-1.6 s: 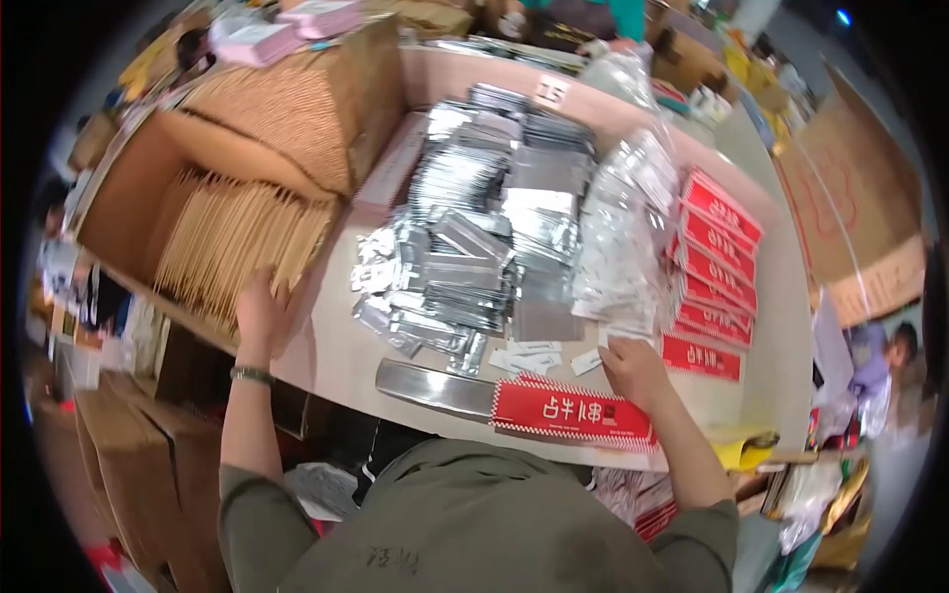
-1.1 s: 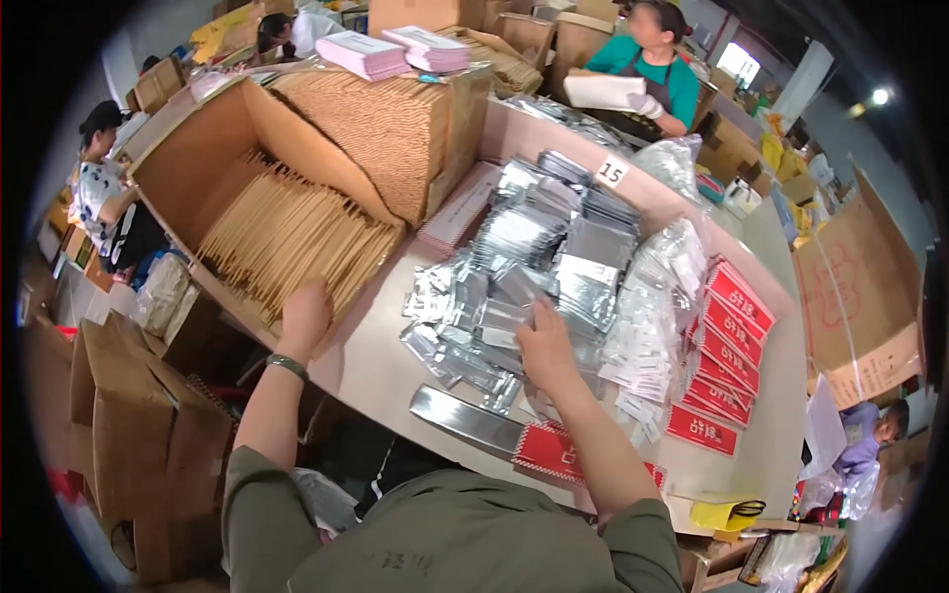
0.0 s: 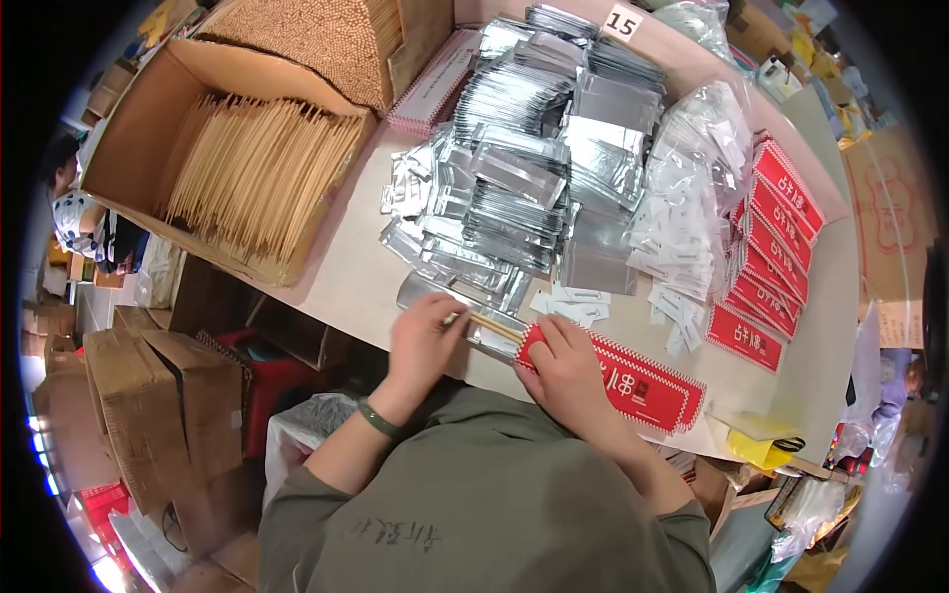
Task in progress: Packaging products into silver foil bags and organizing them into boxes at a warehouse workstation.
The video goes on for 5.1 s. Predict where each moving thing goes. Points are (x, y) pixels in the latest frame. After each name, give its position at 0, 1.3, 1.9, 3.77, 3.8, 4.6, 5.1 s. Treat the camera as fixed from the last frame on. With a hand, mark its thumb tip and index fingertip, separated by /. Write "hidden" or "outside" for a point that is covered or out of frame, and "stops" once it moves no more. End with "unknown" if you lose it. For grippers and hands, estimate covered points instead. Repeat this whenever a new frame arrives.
metal sleeve-filling scoop: (472, 320) (496, 335) (464, 330) (468, 318) (468, 318) (562, 378) (488, 338)
red paper sleeve: (612, 378) (754, 331) (754, 331) (754, 331) (754, 331) hidden hidden
red paper sleeve: hidden (623, 380) (600, 369) (611, 375) (610, 377) (748, 350) (748, 350)
left hand: (469, 319)/(467, 307) (470, 363)/(469, 319) (326, 213)/(319, 196) (502, 350)/(505, 313) (494, 350)/(495, 305) (532, 409)/(539, 368) (462, 360)/(460, 317)
right hand: (524, 368)/(537, 349) (544, 346)/(555, 353) (661, 318)/(670, 309) (515, 373)/(521, 345) (516, 373)/(522, 345) (545, 367)/(569, 345) (529, 350)/(541, 356)

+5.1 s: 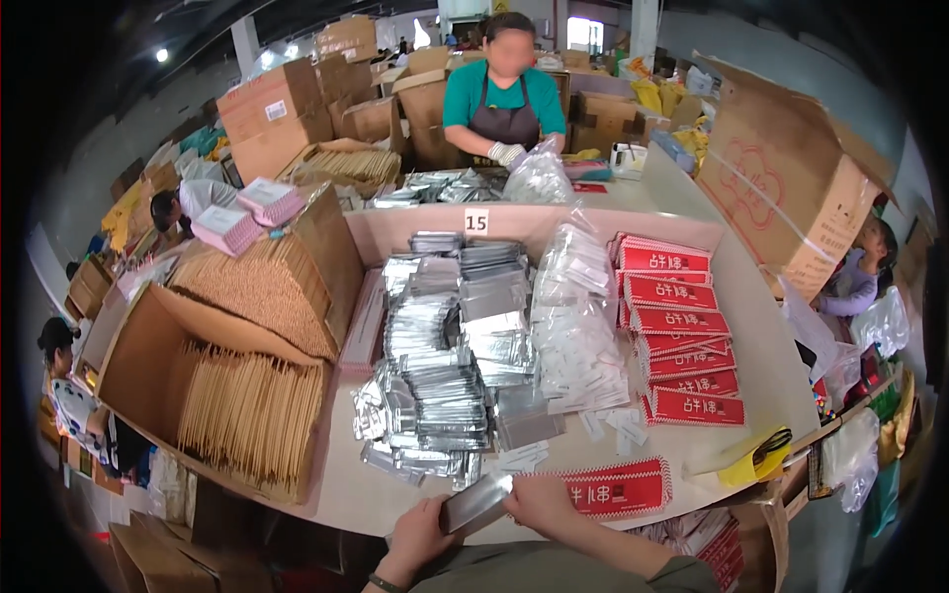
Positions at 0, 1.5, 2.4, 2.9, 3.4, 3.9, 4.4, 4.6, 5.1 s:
metal sleeve-filling scoop: (472, 504) (448, 503) (448, 503) (448, 503) (430, 497) (479, 489) (471, 483) (471, 494) (461, 503)
red paper sleeve: (593, 492) (566, 494) (587, 489) (571, 497) (566, 492) (693, 393) stops
pair of bamboo chopsticks: hidden hidden (439, 502) (466, 506) hidden hidden hidden hidden hidden
left hand: (457, 526)/(443, 495) (297, 447)/(295, 447) (388, 506)/(386, 510) (429, 502)/(419, 495) (483, 516)/(463, 479) (474, 533)/(455, 514) (457, 517)/(441, 493) (453, 526)/(441, 494) (456, 525)/(456, 482)
right hand: (507, 501)/(521, 502) (455, 389)/(458, 386) (497, 515)/(498, 496) (499, 522)/(503, 500) (498, 517)/(491, 496) (595, 459)/(601, 437) (515, 495)/(530, 490) (513, 488)/(525, 485) (487, 503)/(498, 502)

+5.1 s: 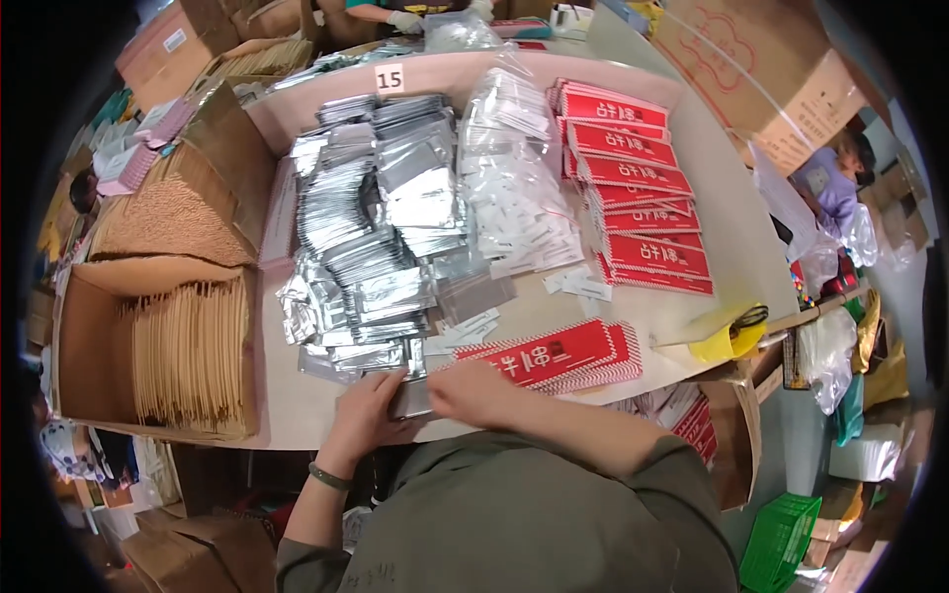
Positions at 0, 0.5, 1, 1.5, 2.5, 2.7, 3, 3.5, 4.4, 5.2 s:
metal sleeve-filling scoop: (411, 399) (391, 400) (391, 400) (391, 400) (416, 362) (475, 383) (418, 370) (413, 402) (403, 402) (403, 402)
red paper sleeve: (537, 359) (504, 372) (504, 372) (519, 366) (656, 274) (664, 258) stops
red paper sleeve: hidden hidden hidden hidden (551, 359) (554, 359) (552, 357) (541, 356) (541, 366) (530, 368)
pair of bamboo chopsticks: hidden hidden (183, 329) (390, 404) hidden hidden hidden hidden hidden hidden
silver foil packet: hidden (405, 288) (385, 326) (413, 401) hidden hidden hidden hidden hidden hidden
left hand: (412, 423)/(404, 375) (242, 379)/(240, 382) (210, 393)/(217, 387) (334, 428)/(337, 423) (409, 408)/(385, 395) (469, 441)/(471, 387) (417, 422)/(402, 396) (408, 426)/(405, 384) (254, 375)/(253, 377) (407, 408)/(402, 399)
right hand: (441, 394)/(453, 391) (524, 284)/(525, 283) (408, 323)/(405, 314) (467, 411)/(463, 390) (560, 304)/(572, 294) (527, 404)/(519, 369) (464, 387)/(483, 370) (445, 399)/(453, 391) (417, 296)/(411, 289) (461, 416)/(459, 392)

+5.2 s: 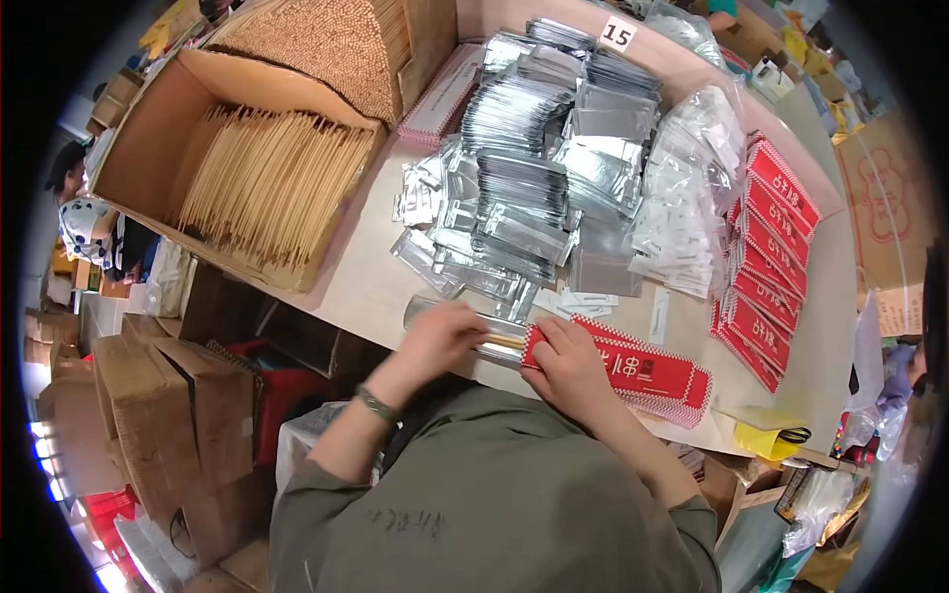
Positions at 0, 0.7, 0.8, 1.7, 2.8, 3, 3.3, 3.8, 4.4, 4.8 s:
metal sleeve-filling scoop: (477, 332) (494, 341) (511, 303) (485, 355) (445, 331) stops
red paper sleeve: (612, 365) (640, 364) (735, 343) (750, 356) stops
red paper sleeve: hidden hidden (631, 363) (617, 373) (609, 364) stops
single bamboo chopstick: hidden hidden hidden hidden hidden hidden (365, 203) (375, 224) (375, 224) (376, 201)
white toothpick packet: hidden hidden hidden hidden hidden (660, 303) (638, 310) (612, 266) (572, 205) (540, 163)
left hand: (476, 341)/(476, 331) (476, 354)/(485, 310) (477, 349)/(469, 314) (464, 375)/(473, 324) (304, 152)/(267, 159) (313, 157)/(273, 156) (362, 216)/(339, 178) (309, 199)/(312, 191) (229, 169)/(228, 167) (373, 251)/(371, 246)
right hand: (527, 376)/(539, 353) (543, 369)/(541, 357) (645, 326)/(654, 322) (532, 351)/(537, 356) (671, 321)/(676, 318) (669, 311)/(671, 306) (653, 315)/(655, 310) (553, 228)/(555, 223) (544, 196)/(543, 190) (565, 196)/(565, 190)

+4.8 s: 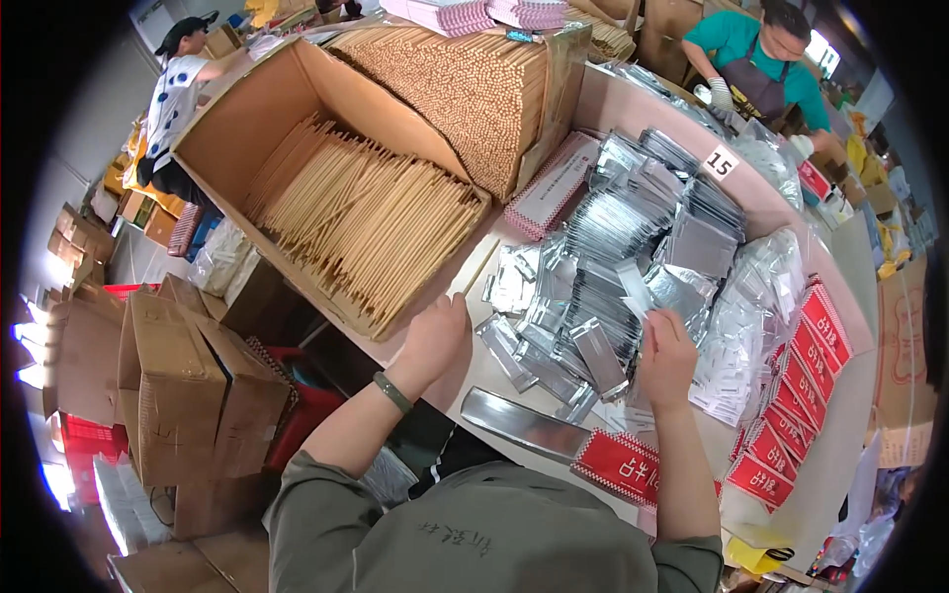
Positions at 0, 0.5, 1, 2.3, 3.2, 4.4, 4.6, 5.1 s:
metal sleeve-filling scoop: (526, 425) (526, 425) (526, 425) (526, 425) (648, 495) (537, 419) stops
red paper sleeve: (635, 470) (635, 470) (643, 471) (652, 475) (759, 487) stops
silver foil packet: hidden hidden hidden (599, 356) (599, 356) (599, 356) (599, 356) (567, 386)
left hand: (455, 321)/(455, 315) (386, 253)/(382, 250) (401, 248)/(398, 243) (587, 436)/(589, 410) (599, 499)/(619, 478) (419, 264)/(400, 232) (394, 263)/(387, 261) (389, 253)/(391, 245)
right hand: (648, 324)/(649, 319) (580, 424)/(581, 418) (542, 432)/(545, 421) (577, 454)/(588, 432) (601, 463)/(621, 447) (680, 412)/(690, 393) (646, 395)/(647, 394) (576, 401)/(578, 387)

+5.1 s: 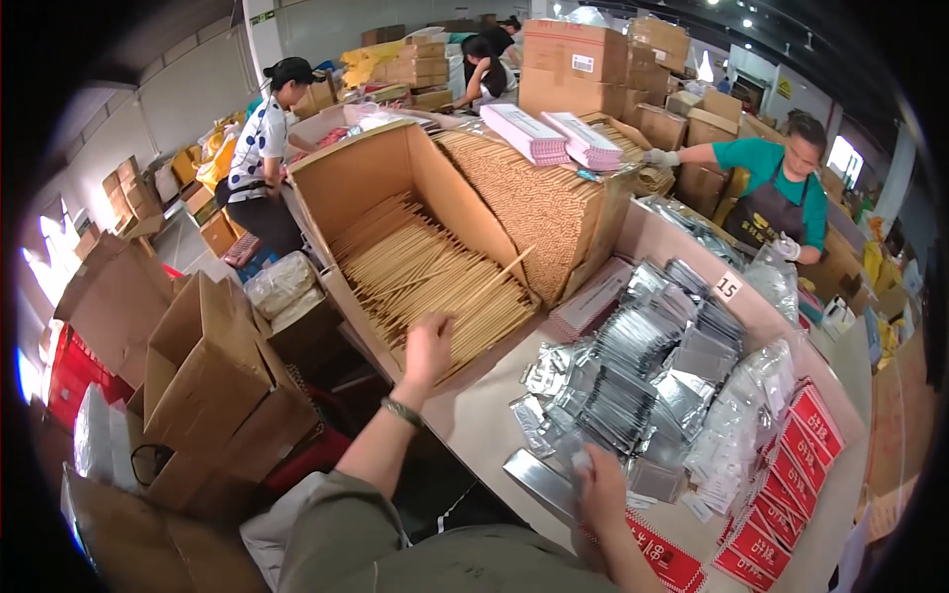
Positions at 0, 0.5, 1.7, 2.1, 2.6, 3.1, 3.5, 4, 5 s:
metal sleeve-filling scoop: (543, 485) (543, 485) (635, 567) (574, 493) (535, 509) (552, 485) (547, 489) (538, 500) (535, 484)
red paper sleeve: (652, 554) (645, 531) hidden (741, 570) stops
red paper sleeve: hidden hidden hidden (639, 554) (625, 555) (630, 552) (634, 554) (633, 555) (623, 544)
pair of bamboo chopsticks: (489, 286) (542, 486) hidden hidden hidden hidden hidden hidden hidden
silver foil packet: (575, 457) (553, 486) hidden hidden hidden hidden hidden hidden hidden
left hand: (450, 325)/(452, 320) (501, 460)/(498, 454) (593, 571)/(614, 555) (540, 503)/(551, 476) (511, 511)/(547, 488) (522, 497)/(539, 460) (517, 504)/(534, 466) (515, 502)/(547, 472) (601, 410)/(625, 386)
right hand: (581, 470)/(584, 459) (573, 532)/(594, 516) (622, 528)/(623, 526) (593, 511)/(604, 519) (581, 512)/(585, 517) (586, 506)/(595, 519) (580, 516)/(591, 525) (587, 511)/(591, 518) (695, 514)/(696, 510)

